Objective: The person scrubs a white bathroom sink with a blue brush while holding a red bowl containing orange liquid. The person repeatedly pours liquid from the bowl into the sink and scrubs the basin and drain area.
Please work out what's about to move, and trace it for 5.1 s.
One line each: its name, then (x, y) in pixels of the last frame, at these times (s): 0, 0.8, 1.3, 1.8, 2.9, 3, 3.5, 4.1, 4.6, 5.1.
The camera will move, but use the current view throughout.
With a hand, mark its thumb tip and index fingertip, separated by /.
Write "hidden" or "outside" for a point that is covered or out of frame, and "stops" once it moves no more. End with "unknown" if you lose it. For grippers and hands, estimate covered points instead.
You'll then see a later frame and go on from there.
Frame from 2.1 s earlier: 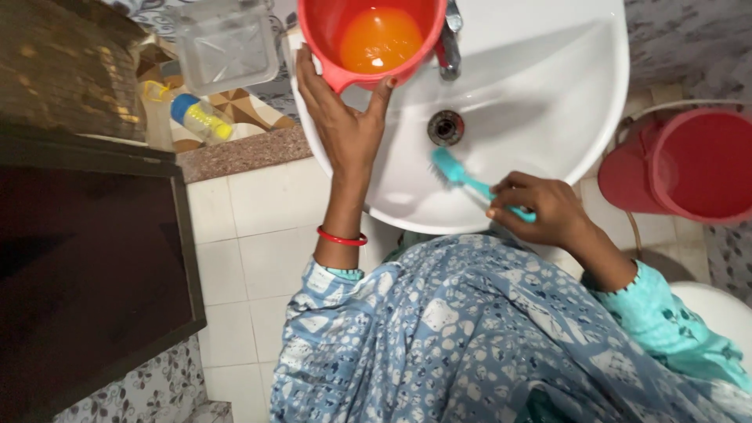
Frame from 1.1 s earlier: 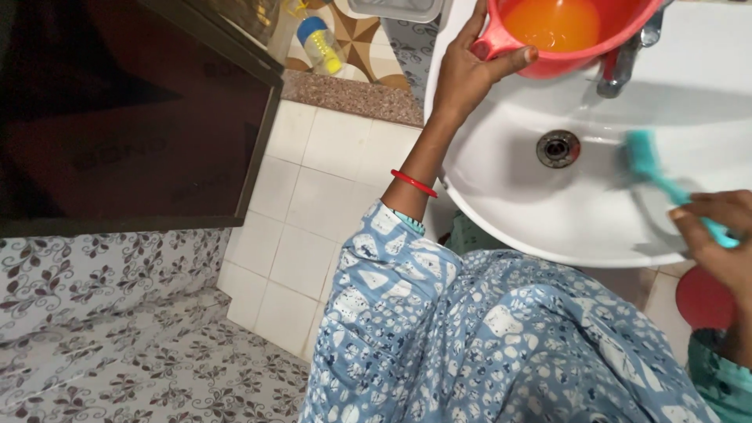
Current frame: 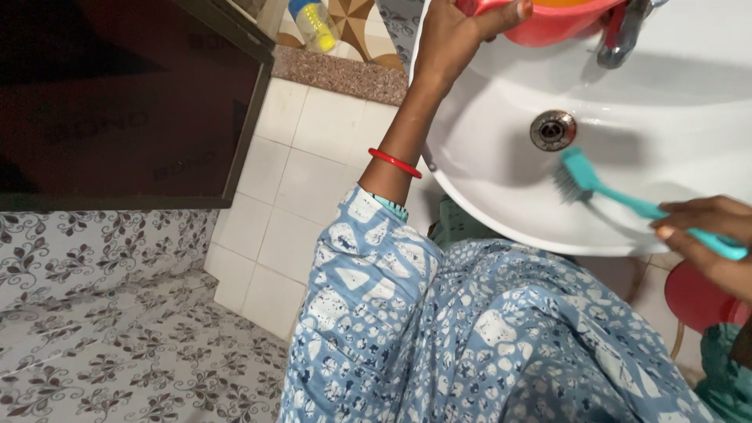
red plastic mug: (550, 12) (550, 14) (551, 22) (551, 25) (573, 19) (574, 16) (572, 1) outside outside (546, 3)
turquoise scrub brush: (637, 204) (585, 213) (580, 214) (551, 205) (587, 190) (549, 171) (547, 175) (559, 222) (595, 220) (617, 214)
left hand: (525, 12)/(505, 9) (523, 25)/outside (535, 37)/outside (545, 45)/outside (562, 54)/outside (562, 54)/outside (557, 52)/outside (561, 52)/outside (554, 52)/outside (530, 44)/outside
right hand: (672, 231)/(675, 233) (615, 245)/(614, 232) (598, 248)/(596, 234) (567, 231)/(568, 223) (575, 210)/(574, 206) (534, 200)/(537, 193) (538, 213)/(541, 205) (581, 251)/(577, 244) (614, 248)/(614, 231) (637, 242)/(637, 225)

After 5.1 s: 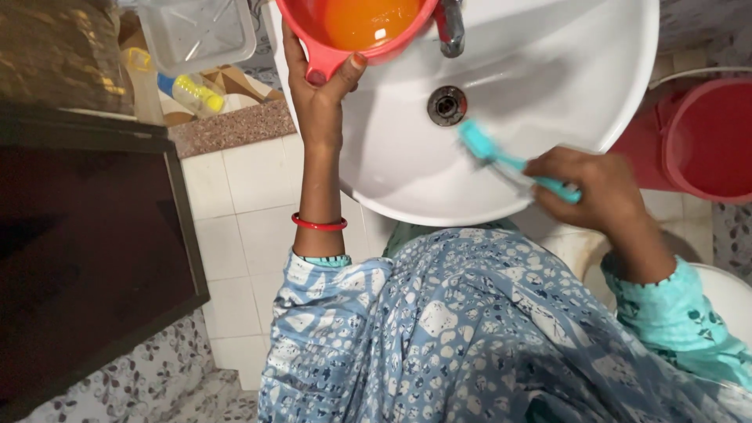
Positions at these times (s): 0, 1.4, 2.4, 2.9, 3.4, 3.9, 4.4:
red plastic mug: (358, 19) (340, 3) outside outside outside outside outside
turquoise scrub brush: (515, 163) (461, 131) (522, 130) (493, 121) (424, 160) (424, 133) (433, 148)
left hand: (360, 60)/(294, 9) (350, 57)/(271, 9) (355, 57)/(277, 11) (353, 54)/(271, 7) (355, 59)/(270, 9) (356, 62)/(270, 8) (364, 56)/outside
right hand: (540, 181)/(535, 166) (465, 170)/(459, 163) (519, 174)/(516, 163) (483, 166)/(480, 158) (420, 200)/(428, 183) (423, 172)/(428, 159) (423, 184)/(433, 175)

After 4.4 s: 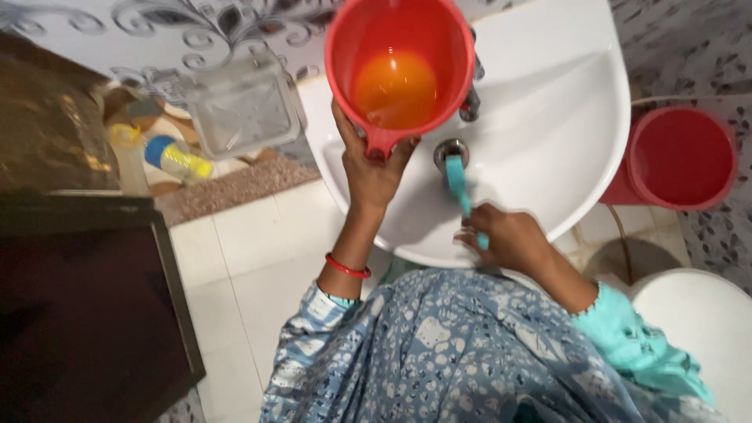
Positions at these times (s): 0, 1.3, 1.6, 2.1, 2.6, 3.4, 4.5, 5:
red plastic mug: (399, 66) (415, 62) (419, 67) (413, 63) (417, 66) stops
turquoise scrub brush: (465, 202) (483, 174) (487, 190) (492, 174) (481, 208) (469, 207) (490, 202) (492, 174)
left hand: (415, 134)/(336, 92) (426, 129)/(357, 85) (431, 130)/(359, 90) (428, 131)/(355, 96) (434, 129)/(361, 90) (432, 130)/(356, 92) (429, 138)/(350, 100) (432, 136)/(352, 97)
right hand: (462, 235)/(468, 226) (484, 199)/(485, 197) (485, 214)/(490, 213) (493, 203)/(495, 204) (484, 231)/(487, 227) (478, 230)/(479, 222) (489, 229)/(494, 226) (488, 207)/(490, 205)

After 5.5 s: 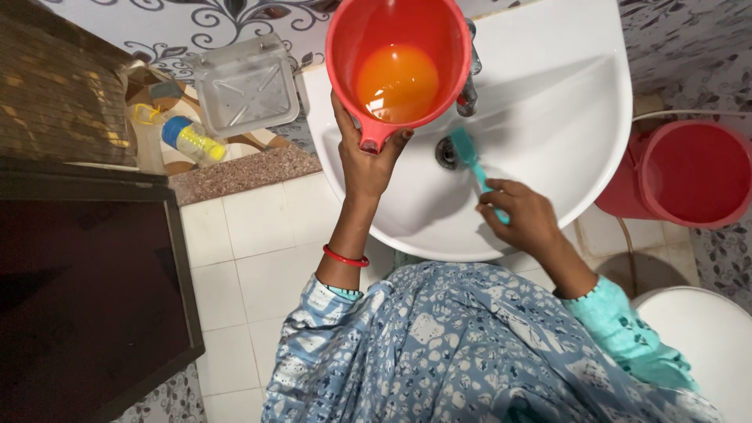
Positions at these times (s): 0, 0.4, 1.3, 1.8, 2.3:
turquoise scrub brush: (479, 175) (460, 192) (457, 171) (452, 196) (468, 196)
left hand: (411, 128)/(335, 84) (411, 125)/(335, 82) (411, 119)/(342, 73) (413, 113)/(347, 67) (400, 121)/(316, 84)
right hand: (480, 210)/(481, 204) (464, 227)/(468, 220) (453, 201)/(458, 198) (449, 222)/(454, 215) (476, 223)/(480, 219)

